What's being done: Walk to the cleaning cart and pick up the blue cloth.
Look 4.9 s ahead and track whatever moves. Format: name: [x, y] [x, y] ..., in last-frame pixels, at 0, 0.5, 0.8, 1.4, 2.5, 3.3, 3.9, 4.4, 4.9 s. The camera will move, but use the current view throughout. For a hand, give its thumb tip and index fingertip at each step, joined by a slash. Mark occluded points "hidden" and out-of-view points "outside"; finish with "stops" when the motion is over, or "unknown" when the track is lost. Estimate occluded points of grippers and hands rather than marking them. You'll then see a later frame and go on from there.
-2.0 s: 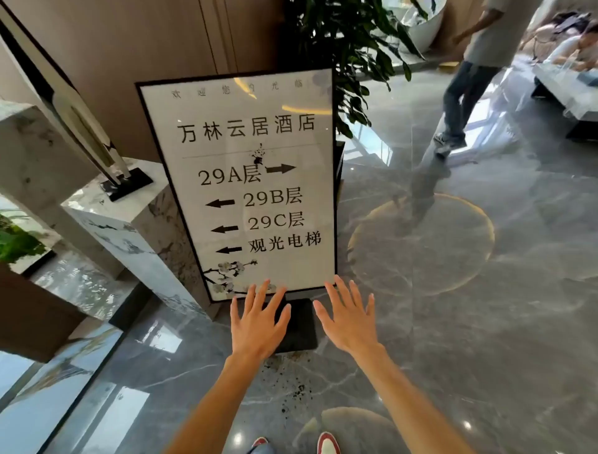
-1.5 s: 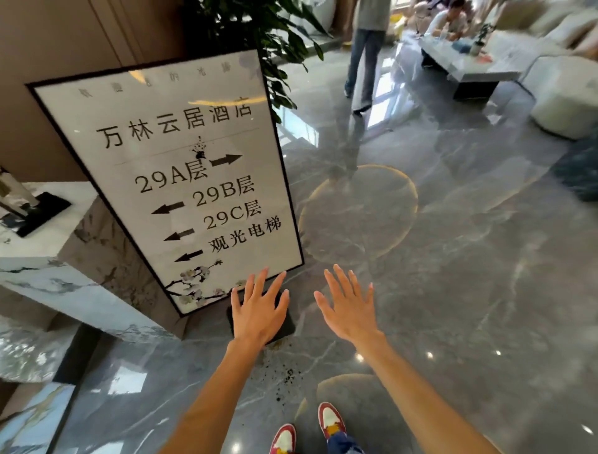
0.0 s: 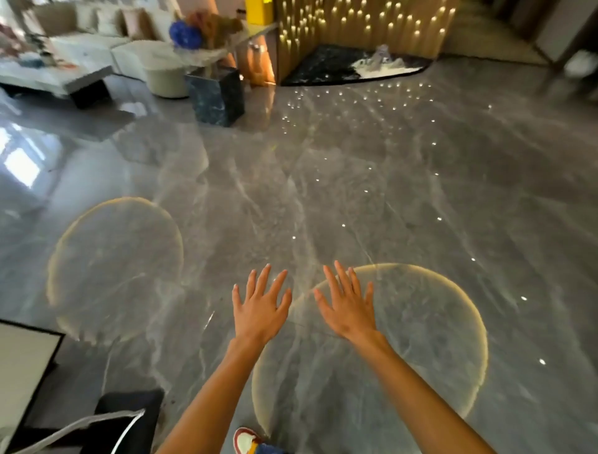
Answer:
left hand: [288, 288]/[282, 268] [426, 329]/[418, 304] [534, 365]/[530, 335] outside outside unknown
right hand: [317, 290]/[328, 265] [463, 339]/[480, 313] [580, 393]/outside outside unknown

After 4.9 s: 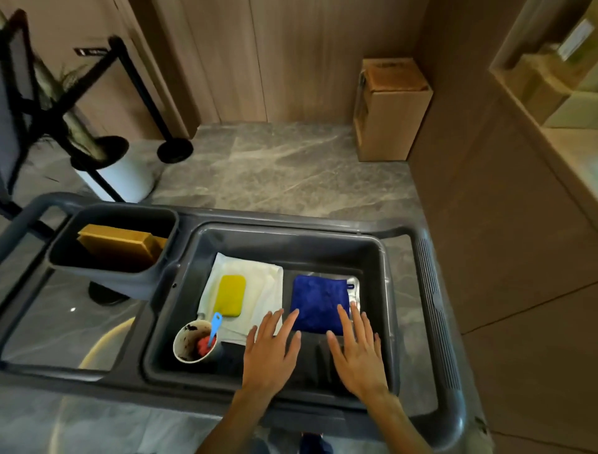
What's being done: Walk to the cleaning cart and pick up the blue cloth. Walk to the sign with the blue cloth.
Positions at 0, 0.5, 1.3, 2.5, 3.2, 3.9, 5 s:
blue cloth: [320, 302] [319, 300] [319, 304] [316, 298] [319, 250] [306, 155] [136, 216]
left hand: [296, 333]/[293, 308] [306, 316]/[304, 306] [303, 305]/[298, 289] [294, 292]/[292, 285] [287, 245]/[288, 238] [261, 138]/[262, 129] [66, 231]/[61, 218]
right hand: [329, 333]/[345, 304] [337, 320]/[337, 305] [335, 312]/[337, 297] [343, 306]/[339, 293] [349, 248]/[345, 239] [347, 137]/[341, 131] [170, 185]/[161, 184]

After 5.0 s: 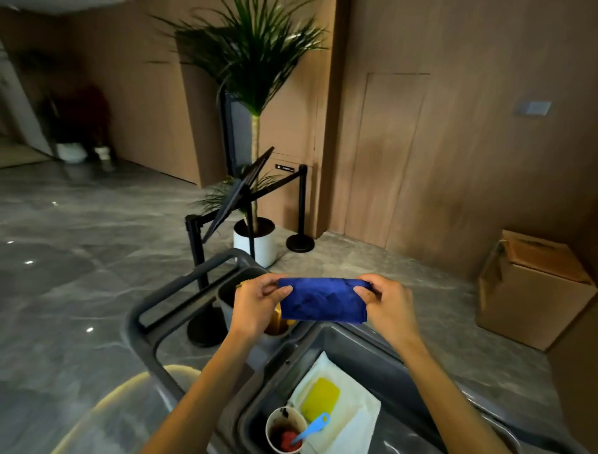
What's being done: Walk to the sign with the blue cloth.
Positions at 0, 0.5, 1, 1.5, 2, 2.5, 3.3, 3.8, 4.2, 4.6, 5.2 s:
blue cloth: [323, 300] [189, 309] [23, 375] outside outside hidden hidden hidden hidden hidden hidden
left hand: [286, 291]/[291, 283] [148, 314]/[148, 305] outside outside outside unknown
right hand: [359, 291]/[353, 288] [226, 290]/[222, 283] [74, 336]/[65, 335] outside outside unknown

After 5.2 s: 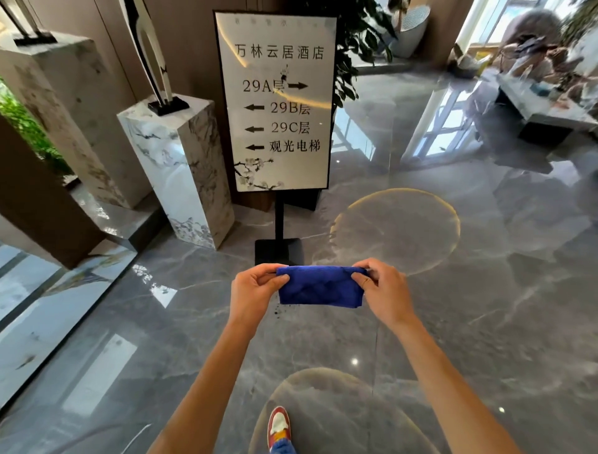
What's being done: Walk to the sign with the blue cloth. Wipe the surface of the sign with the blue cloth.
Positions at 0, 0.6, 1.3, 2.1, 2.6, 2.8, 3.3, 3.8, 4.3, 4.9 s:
blue cloth: [321, 286] [307, 212] [308, 144] [288, 126] [287, 131] [288, 129] [302, 99] [347, 65] [325, 58] [291, 54]
left hand: [285, 279]/[288, 270] [280, 208]/[282, 197] [287, 142]/[288, 137] [275, 121]/[275, 115] [279, 116]/[279, 113] [280, 114]/[280, 112] [281, 98]/[284, 90] [228, 75]/[222, 66] [237, 89]/[226, 73] [235, 85]/[225, 69]
right hand: [357, 276]/[350, 274] [335, 205]/[330, 204] [325, 138]/[324, 133] [301, 119]/[293, 126] [294, 131]/[283, 136] [297, 129]/[286, 135] [314, 88]/[303, 95] [361, 61]/[353, 52] [318, 58]/[317, 76] [281, 64]/[288, 45]

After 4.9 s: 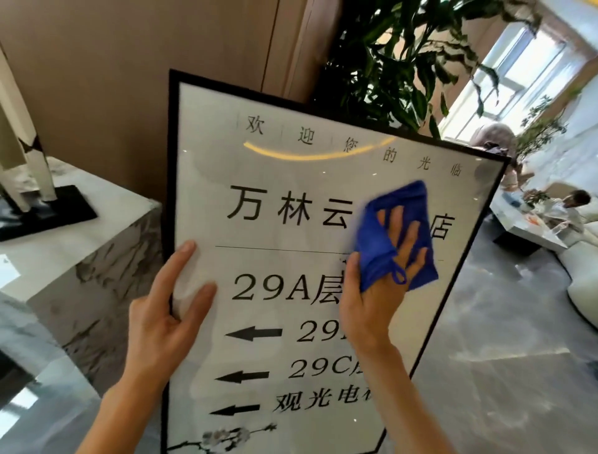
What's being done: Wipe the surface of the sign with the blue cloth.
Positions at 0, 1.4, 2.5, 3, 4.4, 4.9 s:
blue cloth: [395, 236] [249, 185] [320, 273] [363, 325] [313, 375] [384, 326]
left hand: [212, 289]/[189, 245] [208, 287]/[188, 239] [199, 333]/[186, 291] [201, 342]/[185, 305] [194, 364]/[185, 339] [189, 390]/[181, 359]
right hand: [358, 246]/[393, 210] [201, 223]/[226, 159] [294, 297]/[306, 246] [347, 354]/[346, 305] [302, 399]/[302, 353] [361, 325]/[396, 307]

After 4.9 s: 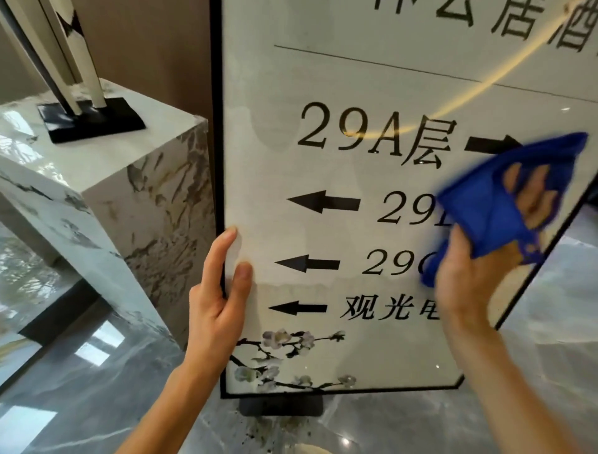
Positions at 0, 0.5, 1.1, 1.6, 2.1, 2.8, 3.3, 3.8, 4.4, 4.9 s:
blue cloth: [505, 201] [318, 286] [486, 273] [271, 370] [484, 310] [289, 375] [348, 371] [400, 367] [225, 434] hidden
left hand: [246, 269]/[234, 233] [241, 268]/[229, 232] [247, 292]/[238, 261] [244, 283]/[238, 253] [243, 293]/[239, 264] [235, 302]/[231, 271] unknown
right hand: [462, 212]/[533, 165] [304, 315]/[300, 264] [452, 282]/[493, 250] [262, 395]/[249, 353] [465, 325]/[487, 289] [272, 385]/[287, 346] unknown

